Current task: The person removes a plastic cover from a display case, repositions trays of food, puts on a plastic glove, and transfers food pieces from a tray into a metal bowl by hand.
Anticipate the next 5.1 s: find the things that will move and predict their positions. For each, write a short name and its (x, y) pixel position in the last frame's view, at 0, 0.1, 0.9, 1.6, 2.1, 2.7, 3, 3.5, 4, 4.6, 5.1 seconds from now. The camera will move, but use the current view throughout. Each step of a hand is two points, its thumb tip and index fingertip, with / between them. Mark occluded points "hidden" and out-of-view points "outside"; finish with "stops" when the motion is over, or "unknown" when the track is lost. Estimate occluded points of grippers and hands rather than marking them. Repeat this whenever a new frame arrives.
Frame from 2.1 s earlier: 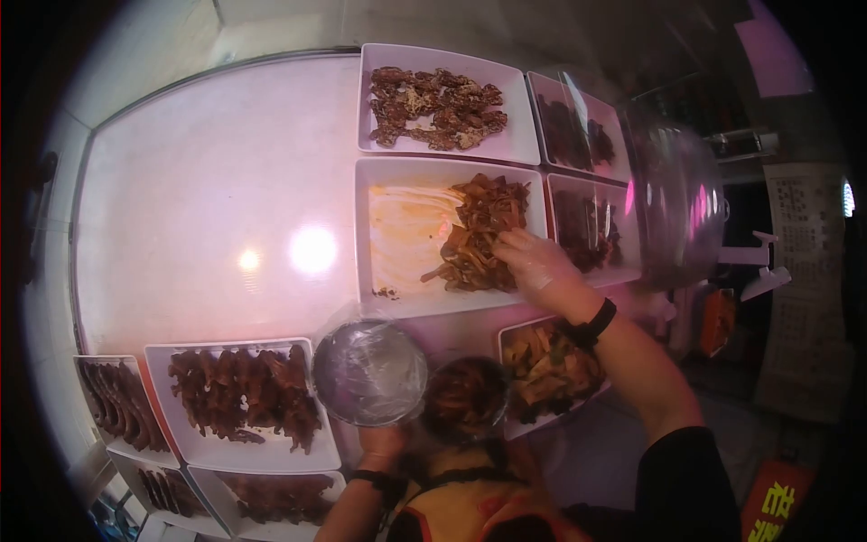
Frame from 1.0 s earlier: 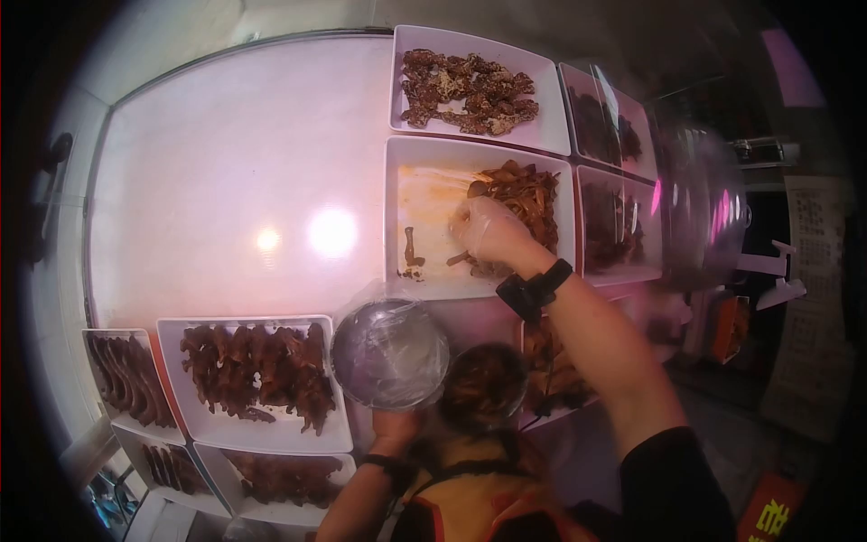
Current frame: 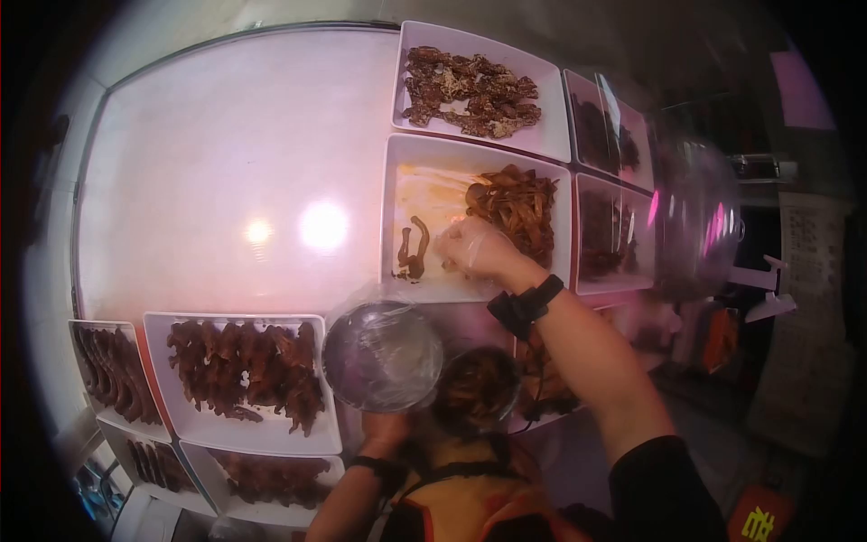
broad braised meat slice: hidden hidden hidden (488, 214) (417, 240) (417, 240) hidden hidden hidden hidden hidden
broad braised meat slice: hidden hidden hidden hidden hidden hidden hidden hidden hidden (461, 244) (417, 245)
right hand: (435, 248)/(447, 260) (468, 211)/(480, 216) (440, 252)/(425, 239) (500, 206)/(493, 205) (470, 232)/(472, 237) (471, 237)/(481, 240) (455, 216)/(456, 235) (438, 249)/(443, 240) (510, 245)/(513, 243) (478, 215)/(480, 227) (520, 201)/(523, 203)

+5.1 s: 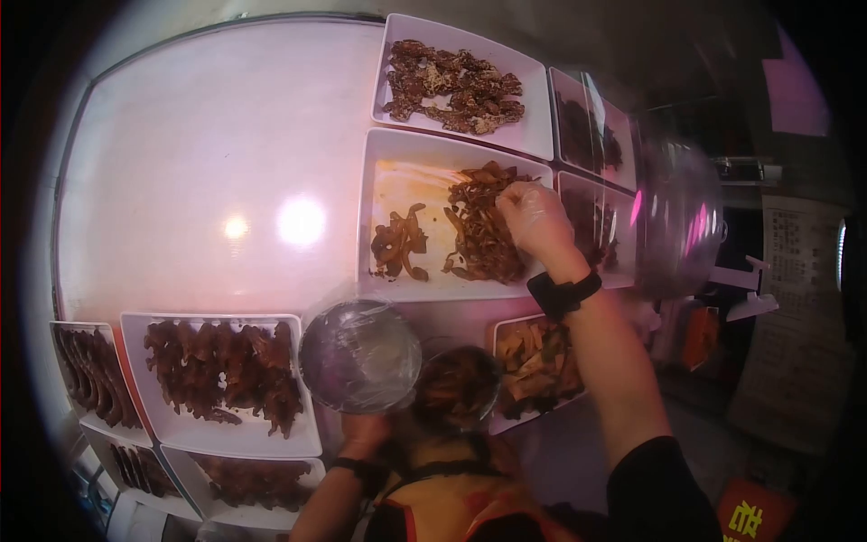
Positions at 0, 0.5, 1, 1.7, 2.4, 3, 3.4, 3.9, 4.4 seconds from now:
right hand: (502, 198)/(504, 201) (485, 207)/(481, 202) (439, 220)/(445, 214) (540, 219)/(541, 216) (508, 210)/(510, 203) (446, 243)/(448, 236) (429, 256)/(437, 255) (429, 254)/(431, 254) (484, 240)/(496, 236)

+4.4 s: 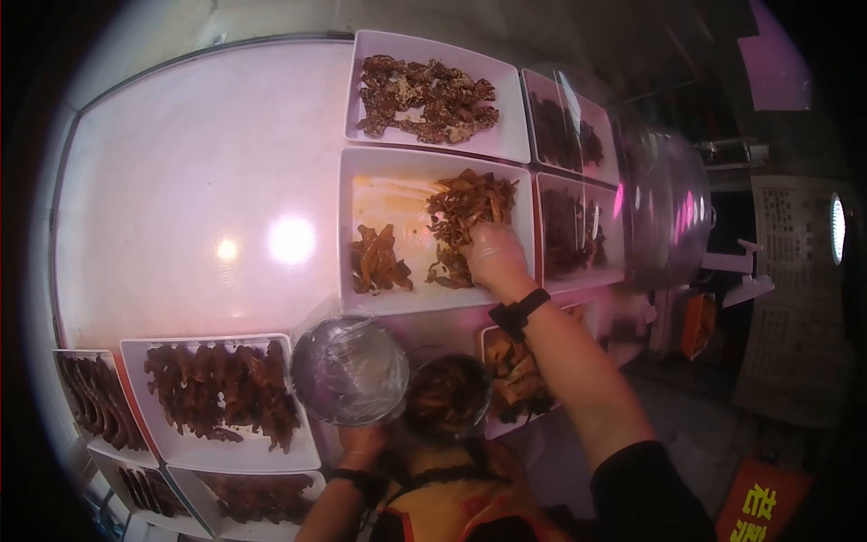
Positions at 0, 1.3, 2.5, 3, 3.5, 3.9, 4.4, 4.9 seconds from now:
long braised meat slice: hidden hidden hidden (516, 238) (431, 277) (403, 220) (386, 254) hidden
right hand: (465, 248)/(477, 243) (435, 259)/(453, 278) (498, 264)/(505, 264) (532, 230)/(528, 227) (441, 263)/(439, 266) (412, 228)/(414, 224) (501, 217)/(507, 215) (516, 211)/(513, 213)

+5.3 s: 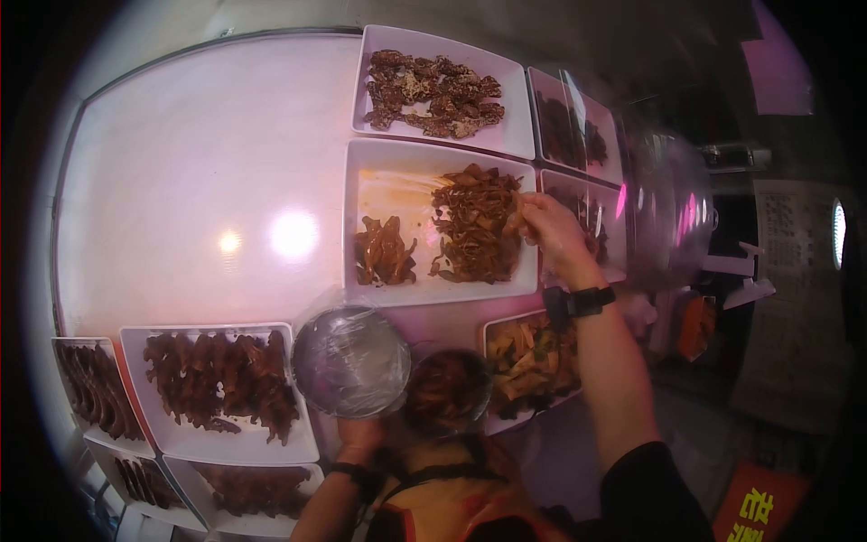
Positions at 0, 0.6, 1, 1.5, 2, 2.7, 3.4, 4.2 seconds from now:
long braised meat slice: (513, 221) (387, 251) hidden hidden hidden hidden hidden hidden
right hand: (523, 207)/(517, 204) (478, 231)/(480, 228) (500, 232)/(506, 224) (497, 248)/(502, 248) (504, 243)/(506, 242) (535, 251)/(537, 254) (464, 262)/(473, 268) (513, 217)/(523, 225)

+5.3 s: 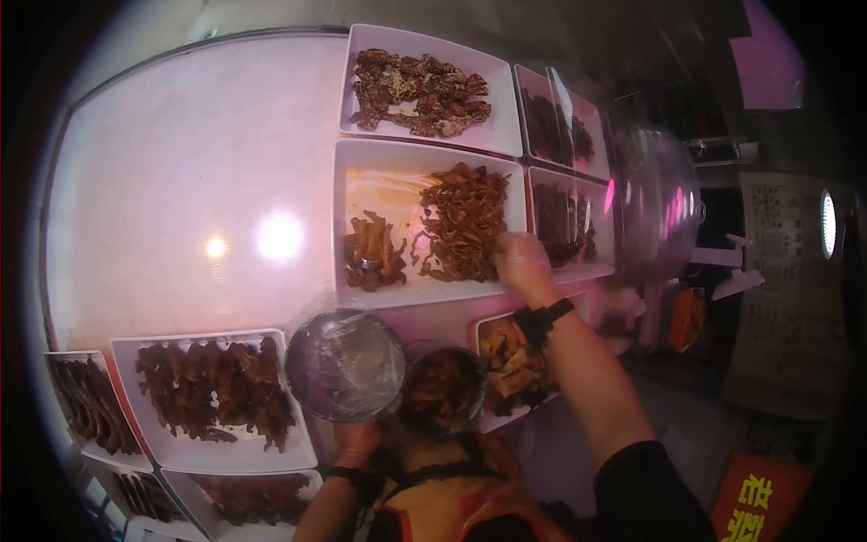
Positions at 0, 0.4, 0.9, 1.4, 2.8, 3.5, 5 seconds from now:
light brown meat slice: (500, 244) (461, 227) (366, 231) (364, 239) hidden hidden hidden
right hand: (499, 253)/(504, 251) (463, 244)/(472, 251) (378, 250)/(369, 246) (475, 252)/(477, 243) (471, 197)/(471, 191) (492, 221)/(488, 219) (458, 278)/(449, 277)

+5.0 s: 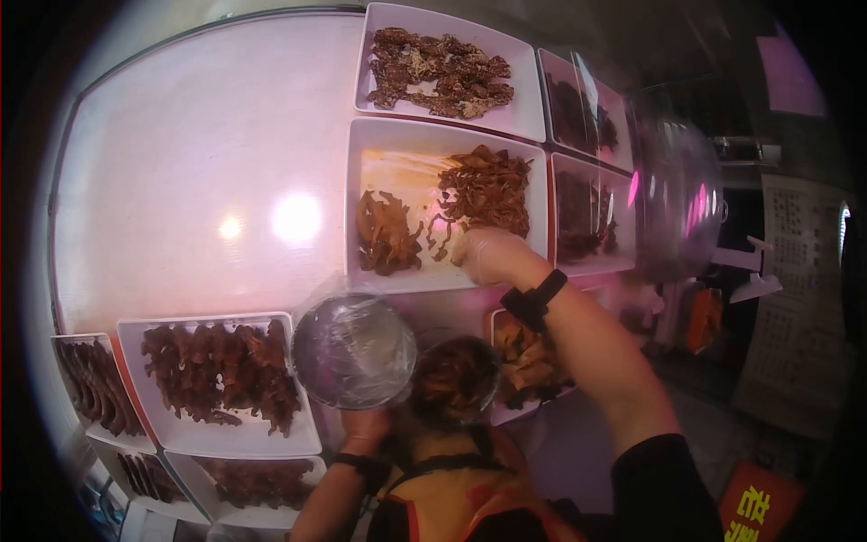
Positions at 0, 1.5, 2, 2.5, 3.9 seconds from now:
right hand: (475, 265)/(466, 264) (513, 202)/(507, 190) (470, 183)/(477, 177) (512, 203)/(505, 198) (476, 183)/(473, 173)

